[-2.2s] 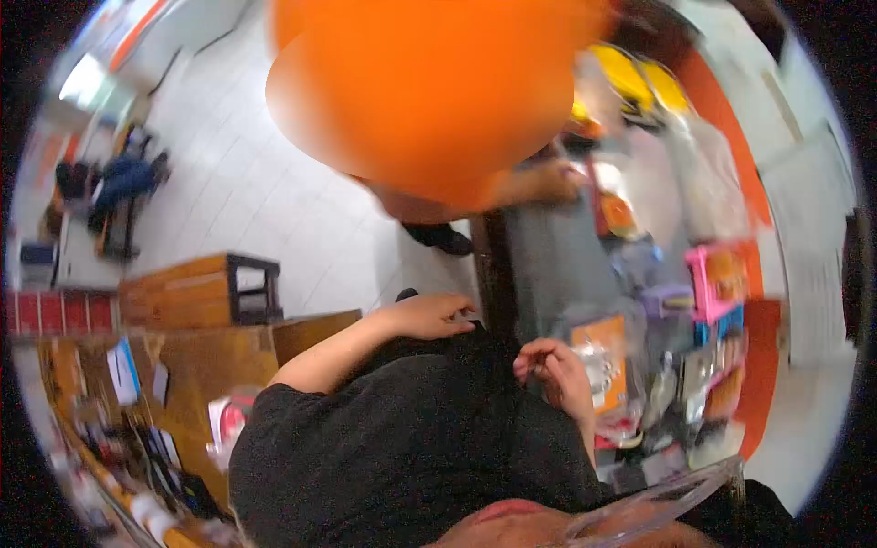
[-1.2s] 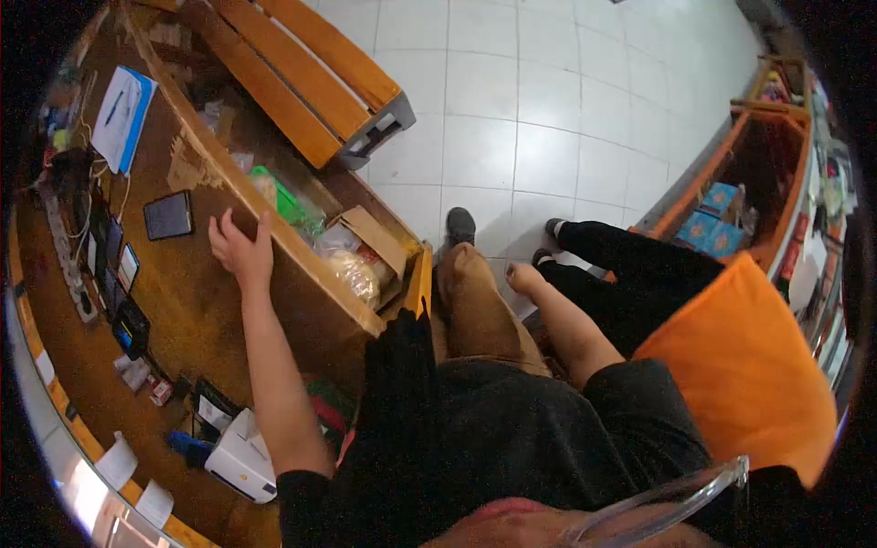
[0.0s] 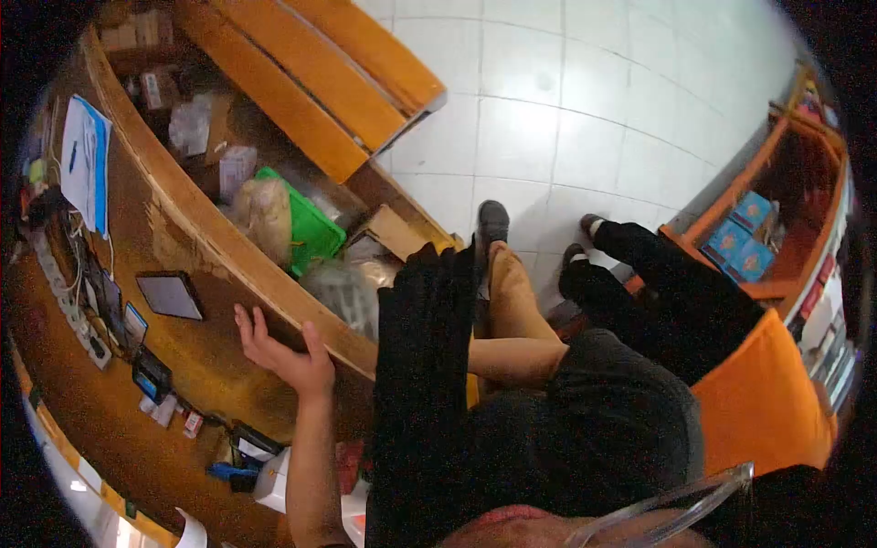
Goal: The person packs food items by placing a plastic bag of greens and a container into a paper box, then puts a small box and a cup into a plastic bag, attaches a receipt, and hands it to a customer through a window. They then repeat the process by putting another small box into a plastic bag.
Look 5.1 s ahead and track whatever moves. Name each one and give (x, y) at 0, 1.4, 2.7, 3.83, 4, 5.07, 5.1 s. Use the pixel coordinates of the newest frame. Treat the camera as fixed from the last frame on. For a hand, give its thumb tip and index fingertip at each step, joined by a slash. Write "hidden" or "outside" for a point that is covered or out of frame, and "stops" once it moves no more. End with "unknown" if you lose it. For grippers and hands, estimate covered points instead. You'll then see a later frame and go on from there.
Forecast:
large clear plastic bag of green packets: (343, 295) (599, 528) outside (655, 518) (647, 513) (641, 482) (640, 479)
left hand: (305, 322)/(254, 307) outside (642, 546)/outside (676, 531)/(671, 529) (661, 540)/(659, 538) (665, 482)/(675, 478) (668, 477)/(676, 476)
right hand: (390, 320)/(381, 309) outside outside (639, 534)/(640, 532) (634, 516)/(633, 510) (624, 513)/(619, 503) (625, 511)/(619, 503)

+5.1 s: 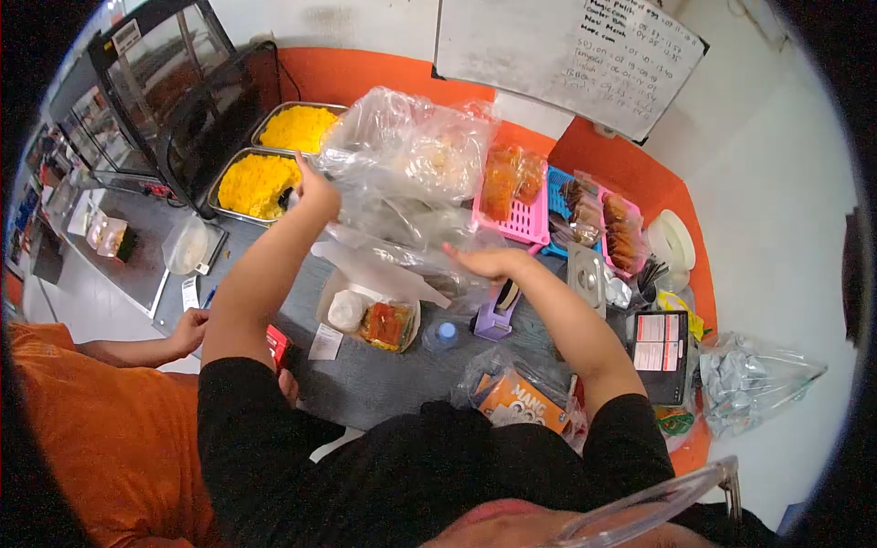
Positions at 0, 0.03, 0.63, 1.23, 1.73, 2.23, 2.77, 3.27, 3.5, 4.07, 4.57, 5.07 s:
orange meal box in a clear plastic bag: (521, 401) (521, 401) (521, 401) (521, 401) (521, 401) (521, 401) (521, 401) (521, 411) (512, 408) (545, 444) (548, 457) (520, 405)
small green packet: hidden hidden (395, 225) (427, 220) (434, 207) (396, 98) (378, 137) (378, 137) hidden hidden hidden hidden
left hand: (343, 219)/(331, 194) (337, 214)/(331, 186) (383, 182)/(364, 185) (450, 400)/(445, 397) (400, 437)/(393, 435) (382, 419)/(379, 417) (401, 411)/(402, 408) (521, 419)/(522, 398) (510, 426)/(508, 421) (540, 478)/(549, 461) (582, 489)/(599, 464) (478, 381)/(474, 353)
right hand: (442, 253)/(452, 248) (445, 242)/(458, 234) (423, 239)/(418, 233) (436, 238)/(439, 234) (438, 225)/(455, 223) (395, 97)/(403, 99) (451, 286)/(444, 276) (566, 444)/(591, 414) (583, 459)/(586, 451) (648, 422)/(646, 402) (606, 453)/(602, 435) (507, 491)/(520, 444)

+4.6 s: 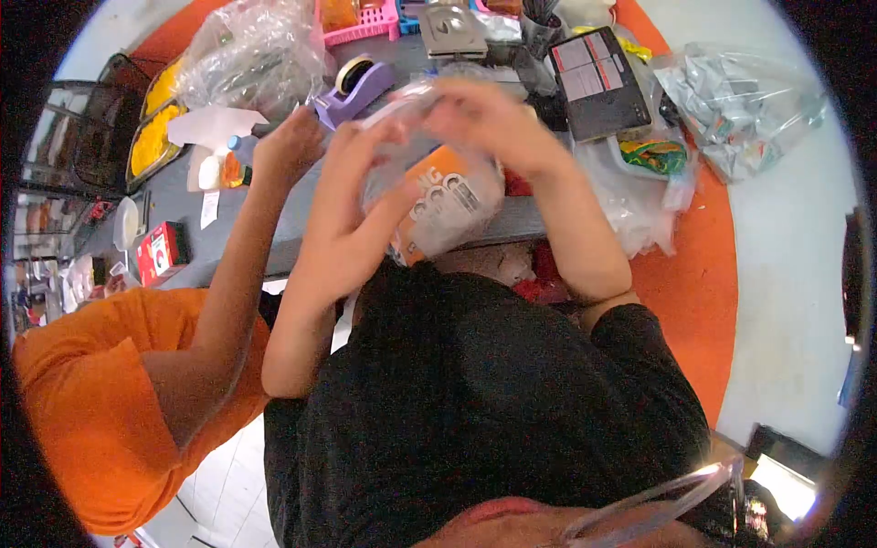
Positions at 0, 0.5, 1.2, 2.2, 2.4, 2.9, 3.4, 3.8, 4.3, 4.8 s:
orange meal box in a clear plastic bag: (441, 203) (427, 175) (430, 205) (409, 191) (406, 192) (406, 192) (421, 187) (425, 188) (417, 185) (412, 184)
sealed clear plastic drink cup: (464, 86) (464, 86) (464, 86) (464, 86) (464, 86) (464, 88) (465, 90) (474, 95) (471, 149) (474, 177)
left hand: (400, 182)/(394, 123) (337, 156)/(330, 135) (392, 189)/(386, 186) (379, 200)/(371, 179) (379, 197)/(371, 179) (380, 195)/(372, 180) (381, 200)/(369, 178) (381, 198)/(368, 178) (365, 180)/(379, 184) (401, 192)/(396, 183)
right hand: (426, 118)/(410, 98) (341, 240)/(343, 175) (472, 238)/(456, 240) (471, 64)/(472, 50) (475, 66)/(475, 57) (431, 83)/(435, 66) (471, 65)/(473, 64) (505, 49)/(504, 43) (473, 123)/(449, 86) (417, 186)/(396, 133)

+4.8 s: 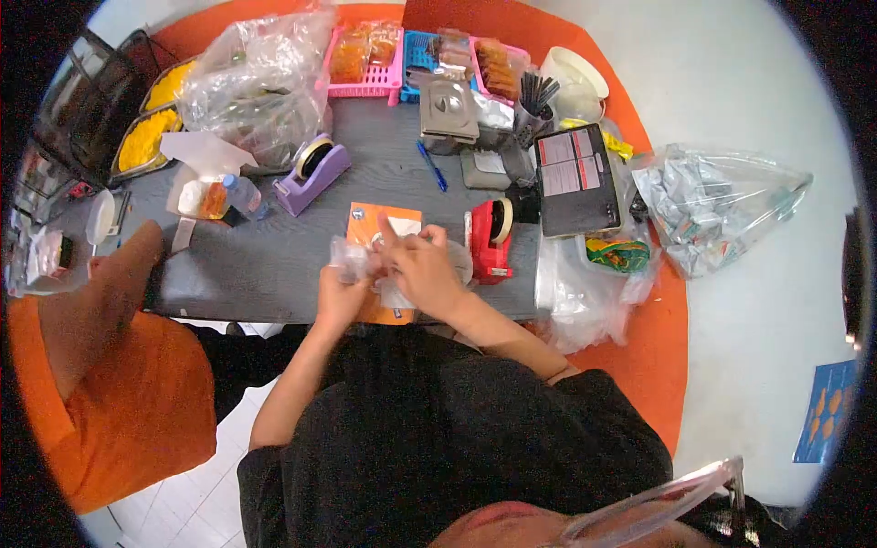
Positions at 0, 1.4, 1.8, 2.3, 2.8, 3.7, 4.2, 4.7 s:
strip of clear tape: hidden hidden (478, 199) (400, 273) (392, 281) hidden hidden hidden
left hand: (374, 273)/(372, 263) (377, 263)/(374, 247) (374, 257)/(372, 250) (378, 266)/(375, 253) (377, 266)/(373, 254) (370, 281)/(369, 258) (371, 284)/(382, 269) (371, 257)/(372, 240)
right hand: (391, 271)/(382, 218) (510, 140)/(516, 132) (494, 189)/(497, 183) (405, 273)/(410, 269) (405, 286)/(408, 284) (400, 287)/(400, 282) (407, 292)/(403, 275) (395, 267)/(393, 256)

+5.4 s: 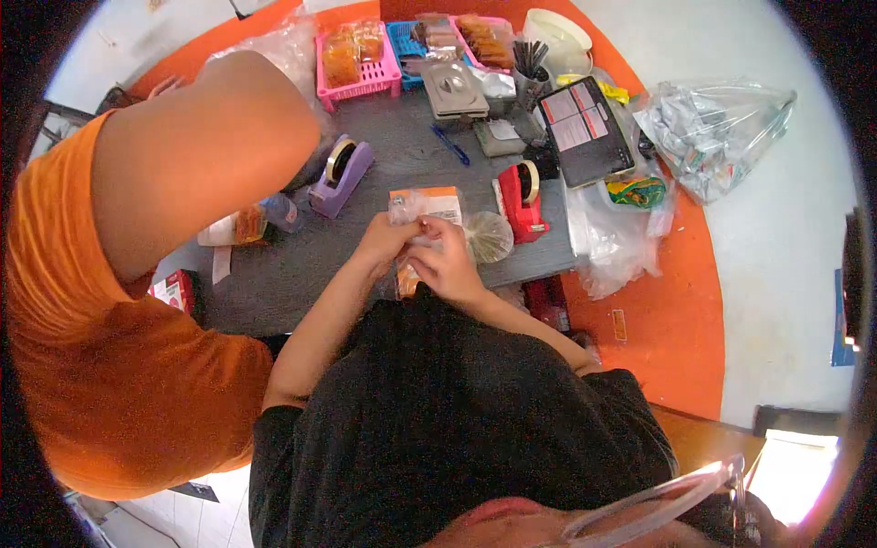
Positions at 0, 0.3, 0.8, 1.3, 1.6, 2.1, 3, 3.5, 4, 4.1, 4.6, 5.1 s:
orange meal box in a clear plastic bag: (428, 237) (428, 235) (426, 238) (426, 238) (427, 239) (434, 241) (437, 244) (466, 262) hidden hidden hidden hidden
left hand: (420, 227)/(421, 220) (428, 230)/(425, 232) (426, 235)/(428, 236) (421, 243)/(423, 232) (422, 240)/(421, 230) (418, 235)/(418, 229) (418, 232)/(422, 229) (450, 251)/(443, 226) (514, 330)/(516, 329) (540, 340)/(542, 340) (607, 388)/(608, 388) (634, 391)/(634, 392)
right hand: (418, 256)/(416, 246) (426, 260)/(424, 251) (430, 247)/(445, 236) (437, 242)/(438, 239) (450, 264)/(448, 262) (544, 219)/(539, 222) (551, 243)/(577, 228) (651, 385)/(680, 395) (720, 529)/(745, 540) (718, 523)/(750, 523) (729, 484)/(746, 461) (728, 471)/(747, 450)

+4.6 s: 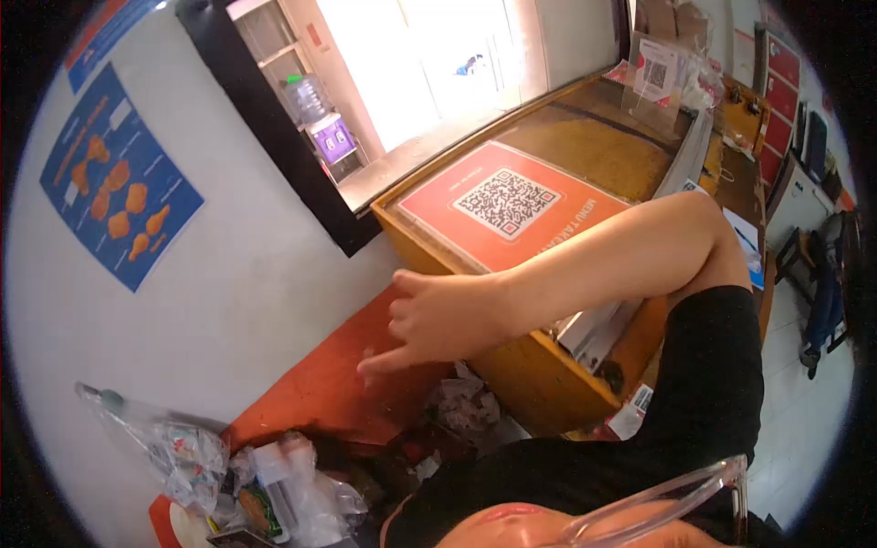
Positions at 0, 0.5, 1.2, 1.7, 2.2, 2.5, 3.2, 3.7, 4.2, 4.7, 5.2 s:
strip of clear tape: (369, 367) (361, 342) hidden hidden (343, 212) hidden hidden hidden hidden hidden hidden
small white paper receipt: hidden hidden hidden hidden hidden hidden hidden hidden hidden (333, 143) (369, 132)
left hand: (432, 474)/(434, 467) (422, 436)/(425, 429) (410, 408)/(414, 402) (415, 395)/(421, 389) (413, 377)/(418, 372) (308, 362)/(395, 330) (287, 493)/(401, 444) (385, 496)/(418, 490) (416, 441)/(419, 443) (430, 468)/(428, 458) outside
right hand: (425, 346)/(368, 364) (414, 344)/(362, 344) (392, 312)/(354, 294) (396, 320)/(357, 303) (384, 241)/(341, 194) (420, 191)/(384, 193) (416, 196)/(377, 200) (424, 176)/(384, 142) (412, 158)/(387, 105) (403, 158)/(390, 95) (382, 132)/(361, 81)

